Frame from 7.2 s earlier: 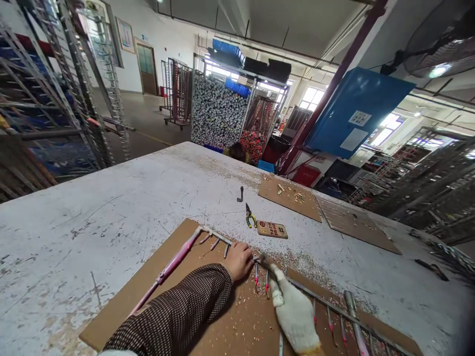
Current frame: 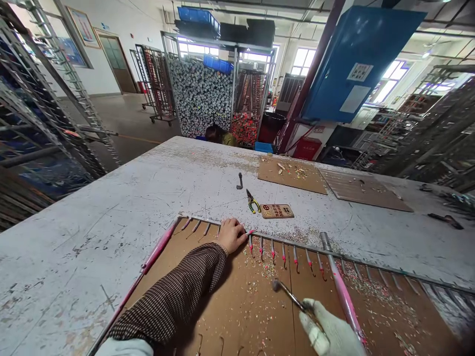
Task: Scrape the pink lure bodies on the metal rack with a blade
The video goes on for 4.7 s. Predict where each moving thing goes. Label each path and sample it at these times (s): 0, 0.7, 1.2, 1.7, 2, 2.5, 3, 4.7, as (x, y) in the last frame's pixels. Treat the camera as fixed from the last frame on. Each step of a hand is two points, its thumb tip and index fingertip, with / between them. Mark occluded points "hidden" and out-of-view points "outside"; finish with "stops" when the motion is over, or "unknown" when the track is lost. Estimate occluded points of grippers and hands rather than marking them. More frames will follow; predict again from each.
metal rack with pink-coated hooks: (356, 329) (353, 326) (349, 314) (350, 314) (354, 322) (355, 322) (354, 323) (352, 316)
bent metal hand tool: hidden (270, 243) (287, 231) (273, 241) (264, 247) (287, 227) (265, 249) hidden

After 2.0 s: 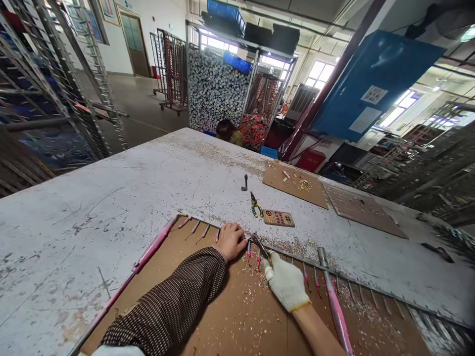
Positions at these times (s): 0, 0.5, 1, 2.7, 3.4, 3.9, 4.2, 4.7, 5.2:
bent metal hand tool: (263, 251) (290, 236) (264, 253) hidden (266, 254) (284, 239) (284, 239) (265, 252) (282, 239)

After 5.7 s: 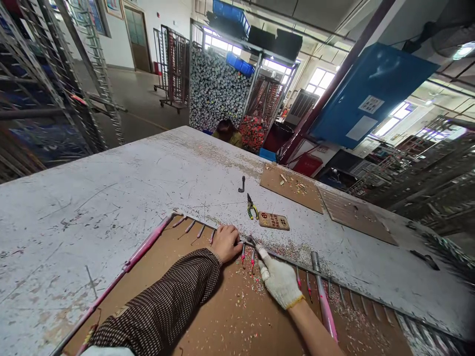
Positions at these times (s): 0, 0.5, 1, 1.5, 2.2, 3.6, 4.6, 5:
metal rack with pink-coated hooks: (333, 338) (334, 342) (334, 345) (334, 340) (332, 337) (337, 353) stops
bent metal hand tool: (258, 251) (262, 255) (262, 256) (265, 254) (271, 263) (263, 254) (259, 255) (262, 260)
right hand: (265, 263)/(260, 246) (268, 264)/(264, 248) (270, 264)/(263, 247) (272, 264)/(267, 250) (276, 273)/(273, 258) (269, 262)/(265, 247) (269, 267)/(265, 251) (269, 267)/(263, 251)

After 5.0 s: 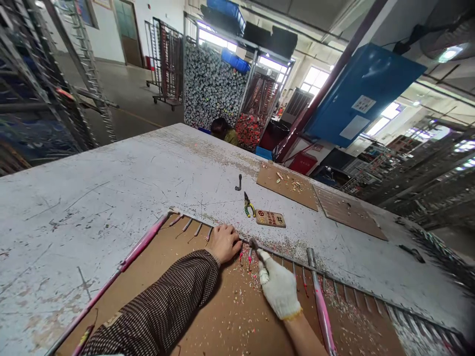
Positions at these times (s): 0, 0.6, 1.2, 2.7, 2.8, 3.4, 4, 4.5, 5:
metal rack with pink-coated hooks: (330, 342) (330, 339) (330, 337) (329, 334) (329, 334) (328, 334) (330, 333) (329, 330) (331, 340)
bent metal hand tool: (260, 255) (256, 249) (257, 245) (261, 243) (263, 237) (263, 237) (261, 246) (273, 250) (295, 302)
left hand: (241, 239)/(237, 242) (241, 240)/(237, 242) (242, 240)/(237, 242) (243, 240)/(238, 241) (242, 240)/(238, 240) (242, 239)/(238, 240) (243, 239)/(238, 240) (242, 238)/(237, 240) (231, 240)/(232, 244)
right hand: (266, 262)/(261, 246) (265, 260)/(259, 243) (266, 259)/(261, 242) (266, 259)/(260, 241) (266, 259)/(262, 241) (269, 260)/(262, 240) (269, 259)/(261, 241) (280, 263)/(275, 247) (303, 315)/(297, 296)

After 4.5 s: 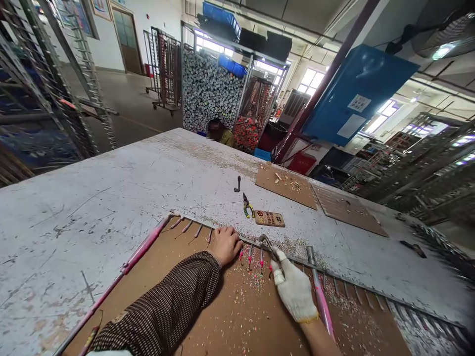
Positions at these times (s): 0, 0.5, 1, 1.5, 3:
metal rack with pink-coated hooks: (330, 332) (333, 343) (331, 342) (328, 331) (325, 337)
bent metal hand tool: (273, 252) (297, 305) (292, 308) (294, 286) (293, 286)
left hand: (242, 241)/(237, 243) (231, 244)/(232, 248) (237, 241)/(241, 245) (273, 239)/(272, 236) (281, 239)/(279, 228)
right hand: (280, 265)/(275, 249) (304, 318)/(299, 298) (302, 329)/(296, 313) (302, 300)/(297, 288) (299, 301)/(294, 286)

